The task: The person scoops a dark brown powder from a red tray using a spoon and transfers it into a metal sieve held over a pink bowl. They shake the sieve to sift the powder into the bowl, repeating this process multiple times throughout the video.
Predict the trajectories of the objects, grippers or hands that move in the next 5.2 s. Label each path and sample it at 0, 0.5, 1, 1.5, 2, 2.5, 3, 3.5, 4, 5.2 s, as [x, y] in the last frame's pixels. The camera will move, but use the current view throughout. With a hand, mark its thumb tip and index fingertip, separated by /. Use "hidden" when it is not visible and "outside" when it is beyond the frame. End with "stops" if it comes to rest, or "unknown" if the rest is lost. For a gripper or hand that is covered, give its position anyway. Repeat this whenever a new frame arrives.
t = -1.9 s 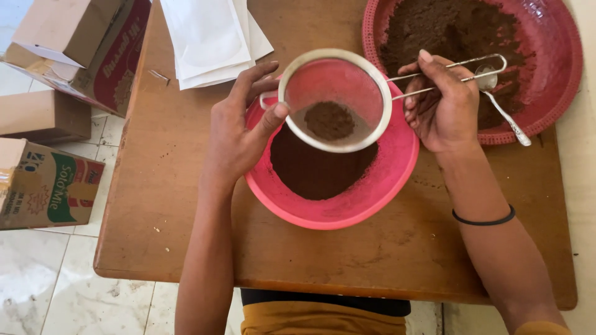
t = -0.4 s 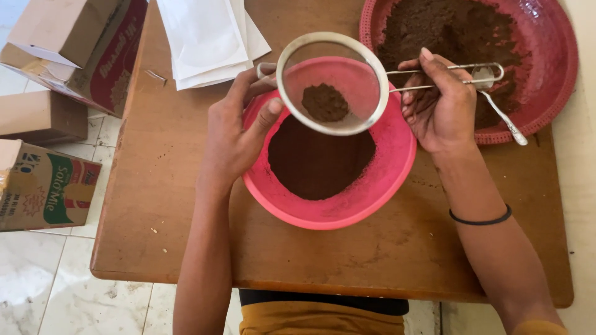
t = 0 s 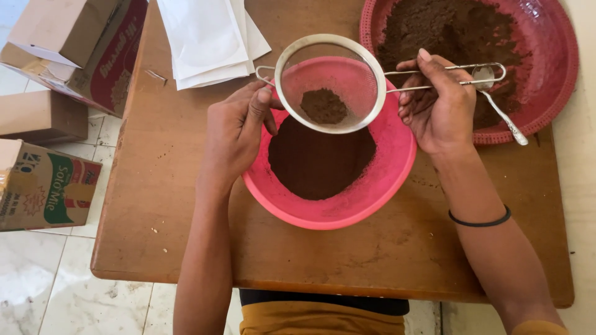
left hand: [263, 91]/[274, 133] [262, 91]/[268, 141] [265, 93]/[256, 147] [265, 94]/[256, 146] [265, 93]/[254, 146] [265, 93]/[257, 144] [265, 94]/[254, 144] [265, 93]/[252, 143] [265, 92]/[255, 144] [272, 96]/[266, 138]

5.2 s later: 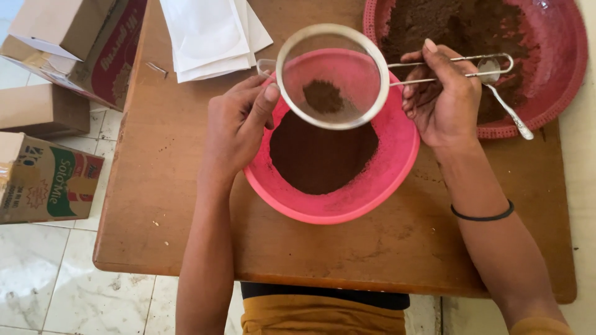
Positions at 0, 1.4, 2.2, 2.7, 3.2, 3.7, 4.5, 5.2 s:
metal sieve: [332, 76] [333, 94] [334, 83] [333, 87] [333, 79] [333, 75] [336, 92] [337, 81]
left hand: [274, 87]/[267, 131] [276, 91]/[264, 135] [279, 93]/[265, 134] [280, 93]/[265, 133] [281, 93]/[268, 131] [283, 93]/[266, 131] [283, 96]/[268, 130] [279, 92]/[270, 132]

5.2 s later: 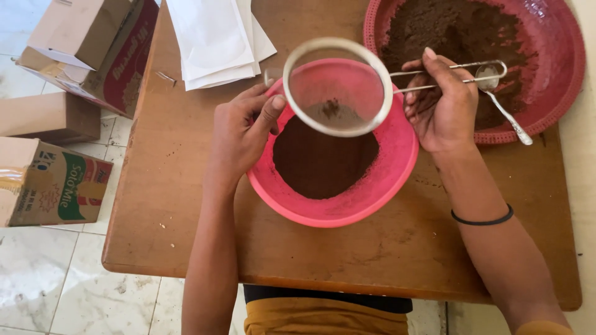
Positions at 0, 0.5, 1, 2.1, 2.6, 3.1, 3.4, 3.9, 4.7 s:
metal sieve: [337, 87] [335, 80] [334, 85] [336, 89] [325, 89] [243, 123] [197, 145] [215, 130] [493, 80]
pink plastic bowl: [332, 143] [332, 143] [332, 143] [332, 143] [316, 147] [246, 179] [212, 195] [204, 197] [205, 188]
left hand: [281, 98]/[273, 136] [280, 95]/[275, 134] [282, 95]/[278, 131] [278, 94]/[270, 134] [275, 117]/[262, 131] [181, 184]/[185, 173] [126, 211]/[140, 197] [127, 215]/[143, 202] [453, 167]/[431, 161]
right hand: [425, 50]/[405, 68] [426, 51]/[405, 68] [427, 53]/[405, 64] [425, 50]/[404, 70] [414, 56]/[392, 73] [326, 78]/[310, 92] [278, 93]/[265, 108] [306, 78]/[291, 96] outside/[565, 111]

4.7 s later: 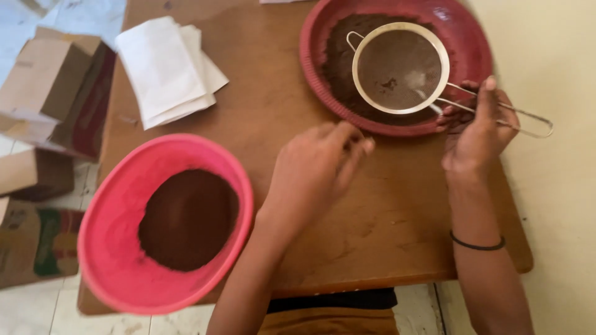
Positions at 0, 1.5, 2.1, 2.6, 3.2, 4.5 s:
metal sieve: [400, 69] [375, 67] [394, 55] [411, 66] [404, 77] [428, 48]
metal spoon: [428, 100] [428, 100] [428, 100] [428, 100] hidden [407, 142]
left hand: [367, 147]/[353, 146] [418, 183]/[413, 202] [409, 182]/[408, 197] [380, 73]/[366, 82] [342, 24]/[307, 3] [382, 97]/[371, 106]
right hand: [486, 80]/[462, 85] [382, 129]/[385, 113] [422, 104]/[383, 122] [410, 107]/[397, 128] [393, 115]/[391, 137] [397, 114]/[396, 110]

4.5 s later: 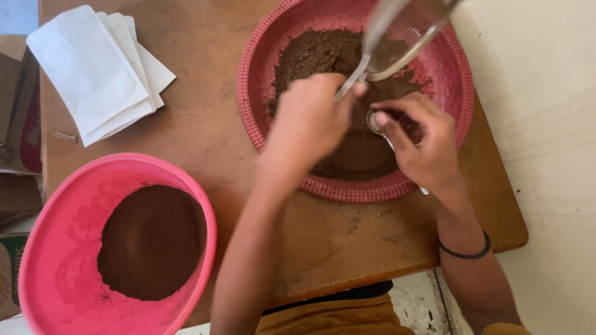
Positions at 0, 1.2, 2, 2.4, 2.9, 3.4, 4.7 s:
metal sieve: [408, 33] [314, 46] [304, 53] [277, 58] [275, 57] [276, 56] [293, 58]
metal spoon: [393, 145] [401, 118] [419, 59] [400, 73] [384, 82] [376, 86] [420, 63]
left hand: [359, 96]/[348, 106] [286, 120]/[280, 90] [309, 136]/[290, 135] [302, 135]/[284, 131] [298, 132]/[286, 122] [297, 131]/[286, 119] [309, 136]/[299, 111]
right hand: [379, 114]/[378, 107] [409, 110]/[415, 118] [439, 49]/[438, 52] [420, 56]/[421, 65] [402, 66]/[403, 78] [392, 72]/[389, 81] [454, 45]/[450, 54]

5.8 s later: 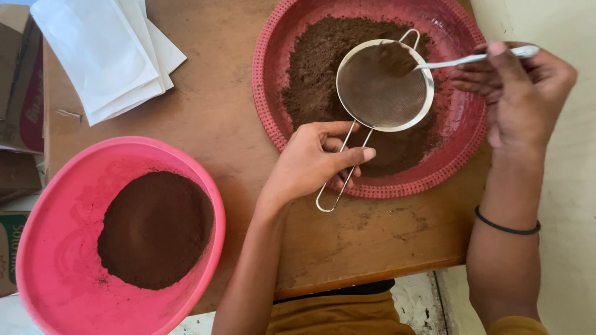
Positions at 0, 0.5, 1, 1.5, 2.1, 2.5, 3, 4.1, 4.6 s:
metal sieve: [385, 86] [372, 69] [362, 66] [352, 60] [323, 43] [322, 42] [319, 41] [282, 51] [175, 89]
pink plastic bowl: [121, 236] [121, 236] [121, 236] [121, 236] [121, 236] [121, 236] [121, 236] [114, 253] [119, 250]
round red tray: [372, 84] [372, 84] [372, 84] [372, 84] [372, 84] [372, 84] [378, 65] [388, 26] [388, 26]
metal spoon: [452, 63] [422, 66] [415, 60] [463, 31] [415, 118] stops
left hand: [372, 152]/[362, 123] [363, 140]/[354, 114] [356, 139]/[343, 112] [351, 133]/[346, 120] [331, 122]/[313, 96] [331, 121]/[315, 97] [329, 120]/[317, 98] [309, 163]/[295, 137] [218, 209]/[211, 153]
right hand: [485, 41]/[479, 55] [450, 64]/[450, 57] [437, 88]/[448, 69] [496, 47]/[497, 41] [452, 122]/[446, 123] [390, 187]/[399, 182] [382, 187]/[402, 176] [279, 206]/[287, 194] [255, 221]/[264, 206]

